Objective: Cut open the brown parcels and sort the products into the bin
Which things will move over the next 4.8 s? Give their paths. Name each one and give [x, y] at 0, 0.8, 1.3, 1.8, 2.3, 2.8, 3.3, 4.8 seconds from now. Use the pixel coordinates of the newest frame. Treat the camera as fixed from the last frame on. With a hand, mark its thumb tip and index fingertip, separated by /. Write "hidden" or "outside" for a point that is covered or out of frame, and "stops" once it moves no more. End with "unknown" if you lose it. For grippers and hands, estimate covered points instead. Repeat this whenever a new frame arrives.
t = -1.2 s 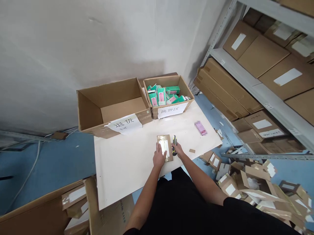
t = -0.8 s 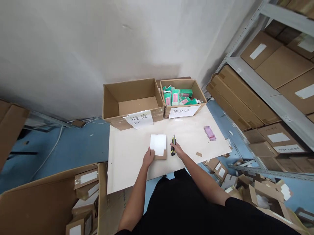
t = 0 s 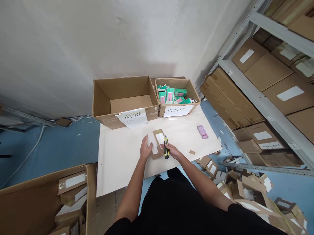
small brown parcel with white label: [157, 143] [158, 145] [158, 143] [159, 144] [165, 138] [166, 138] [165, 138] [173, 138]
black and yellow utility knife: [166, 148] [154, 135] [157, 140] [176, 156] [180, 128] [190, 138] [189, 139] [186, 137]
left hand: [152, 142]/[147, 135] [161, 149]/[152, 137] [159, 151]/[153, 137] [159, 150]/[152, 137] [169, 149]/[163, 143] [170, 143]/[166, 137] [168, 143]/[165, 137] [168, 144]/[172, 134]
right hand: [164, 144]/[162, 144] [154, 136]/[156, 135] [154, 143]/[157, 141] [174, 158]/[176, 158] [173, 132]/[178, 130] [181, 135]/[183, 137] [177, 135]/[180, 138] [178, 141]/[182, 140]

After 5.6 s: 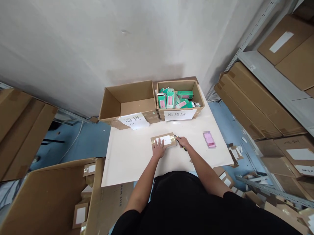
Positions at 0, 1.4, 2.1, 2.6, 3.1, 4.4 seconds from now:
small brown parcel with white label: [163, 141] [173, 145] [173, 145] [174, 148] [173, 151] [164, 141]
black and yellow utility knife: [181, 143] [188, 148] [188, 144] stops
green and pink product box: hidden hidden [164, 143] [164, 143] [164, 143] [167, 137]
left hand: [166, 147]/[163, 140] [161, 142]/[155, 136] [159, 146]/[159, 150] [159, 147]/[154, 142] [170, 151]/[167, 149] [171, 156]/[171, 151]
right hand: [175, 137]/[179, 141] [188, 142]/[190, 140] [169, 140]/[173, 130] [176, 143]/[176, 133] [173, 140]/[169, 134] [169, 140]/[166, 134]

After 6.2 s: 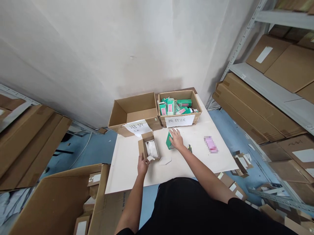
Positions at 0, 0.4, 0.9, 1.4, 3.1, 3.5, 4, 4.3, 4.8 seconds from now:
small brown parcel with white label: [150, 149] [146, 149] [141, 149] stops
green and pink product box: [170, 140] [172, 145] [173, 144] [172, 145] stops
white bottle with silver cap: hidden hidden hidden hidden hidden hidden [172, 144] [170, 145] [168, 130]
left hand: [148, 162]/[148, 162] [149, 163]/[149, 157] [172, 162]/[173, 160] [166, 164]/[168, 159] [169, 139]/[166, 134] [170, 143]/[173, 139] [172, 151]/[171, 140] stops
right hand: [170, 138]/[169, 131] [173, 148]/[171, 138] [178, 147]/[174, 137] [176, 148]/[171, 139] [174, 148]/[175, 140] [175, 145]/[173, 138] [172, 148]/[173, 143] [169, 147]/[171, 142] [165, 127]/[167, 122]

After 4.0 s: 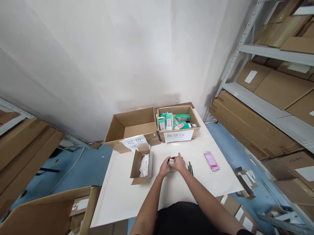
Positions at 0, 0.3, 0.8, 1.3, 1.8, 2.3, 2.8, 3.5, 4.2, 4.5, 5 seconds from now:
white bottle with silver cap: [172, 161] [169, 162] [169, 147] [168, 153] [167, 150] [168, 147] [165, 145] [166, 144] [167, 149] [169, 148] [170, 158]
left hand: [172, 169]/[171, 157] [170, 170]/[169, 158] [172, 171]/[169, 157] [169, 154]/[162, 144] [167, 148]/[156, 134] [171, 144]/[156, 130] [168, 142]/[151, 129] [168, 141]/[152, 128] [168, 147]/[163, 133] [170, 149]/[165, 136] [171, 163]/[169, 151]
right hand: [172, 165]/[172, 160] [169, 165]/[170, 159] [165, 144]/[167, 138] [164, 146]/[166, 140] [167, 159]/[169, 140] [167, 159]/[173, 137] [166, 160]/[171, 137] [165, 157]/[173, 135] [171, 160]/[173, 141] [174, 161]/[174, 157] [174, 157]/[175, 162]

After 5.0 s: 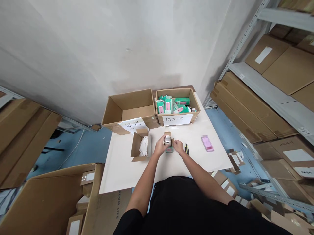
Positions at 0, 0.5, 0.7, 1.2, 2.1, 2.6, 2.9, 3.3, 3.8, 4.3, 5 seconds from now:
small brown parcel with white label: [142, 146] [142, 146] [142, 146] [142, 146] [142, 146] [142, 146] [142, 146] [142, 146] [142, 146] [136, 149] [147, 154]
green and pink product box: [169, 146] [167, 145] [166, 147] [167, 147] [167, 147] [170, 110] [177, 91] [169, 106] stops
left hand: [169, 145]/[167, 134] [165, 143]/[162, 139] [165, 145]/[165, 139] [167, 149]/[165, 143] [165, 148]/[163, 143] [167, 111]/[164, 106] [174, 87]/[169, 81] [158, 103]/[154, 95] [136, 131]/[130, 123] [137, 163]/[137, 156] [143, 163]/[147, 162]
right hand: [171, 140]/[172, 145] [170, 143]/[170, 142] [170, 148]/[169, 145] [169, 150]/[168, 145] [170, 149]/[170, 144] [172, 109]/[173, 105] [179, 85]/[183, 78] [175, 107]/[178, 96] [160, 125]/[159, 115] [138, 157]/[133, 152] [157, 161]/[155, 158]

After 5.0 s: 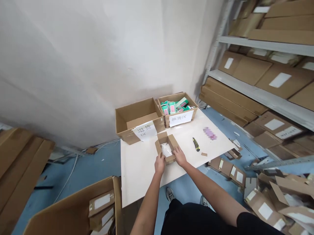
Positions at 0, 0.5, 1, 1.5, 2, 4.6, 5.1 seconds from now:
small brown parcel with white label: [167, 148] [251, 144] outside hidden hidden hidden hidden
left hand: [164, 159]/[166, 157] [232, 153]/[234, 155] outside outside [250, 147]/[255, 138] outside outside
right hand: [176, 155]/[172, 153] [248, 161]/[244, 157] outside outside [256, 148]/[255, 138] unknown

